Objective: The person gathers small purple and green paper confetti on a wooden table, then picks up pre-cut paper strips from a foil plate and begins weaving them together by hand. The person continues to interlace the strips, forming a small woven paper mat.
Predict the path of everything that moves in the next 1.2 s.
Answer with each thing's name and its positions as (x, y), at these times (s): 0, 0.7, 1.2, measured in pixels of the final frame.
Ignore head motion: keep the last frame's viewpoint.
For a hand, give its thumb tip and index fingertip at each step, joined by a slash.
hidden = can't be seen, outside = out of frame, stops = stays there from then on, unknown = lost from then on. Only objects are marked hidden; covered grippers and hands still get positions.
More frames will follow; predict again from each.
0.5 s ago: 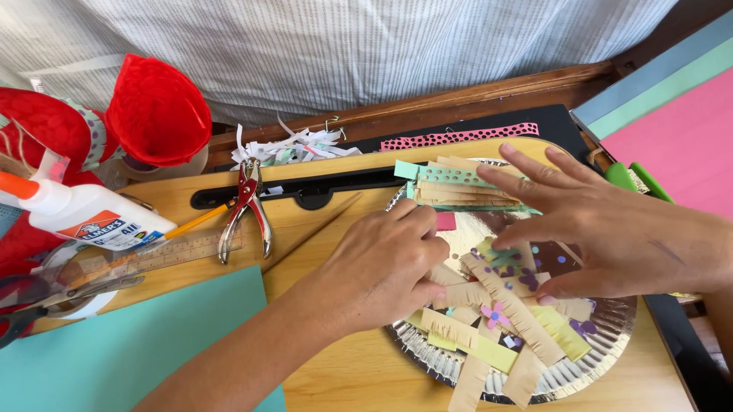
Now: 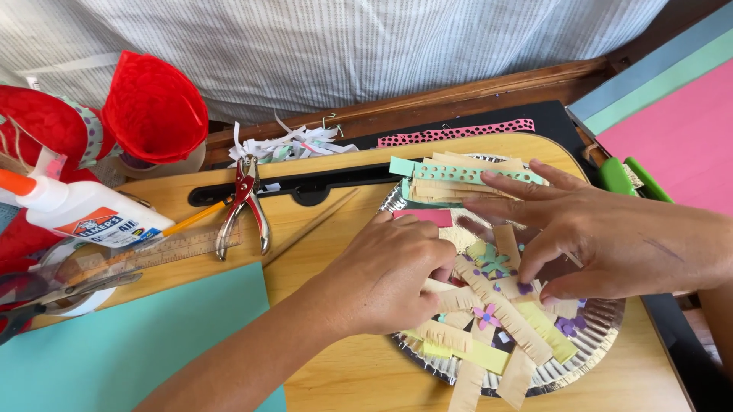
tan paper strip: (442, 288) (446, 292) (426, 268)
long fringed tan paper strip: (504, 309) (504, 309) (490, 312)
tan paper strip: (460, 299) (519, 292) (513, 279)
left hand: (424, 287)/(431, 290) (447, 302)/(439, 300) (448, 300)/(458, 281)
right hand: (540, 305)/(529, 307) (536, 292)/(533, 299) (546, 287)/(532, 280)

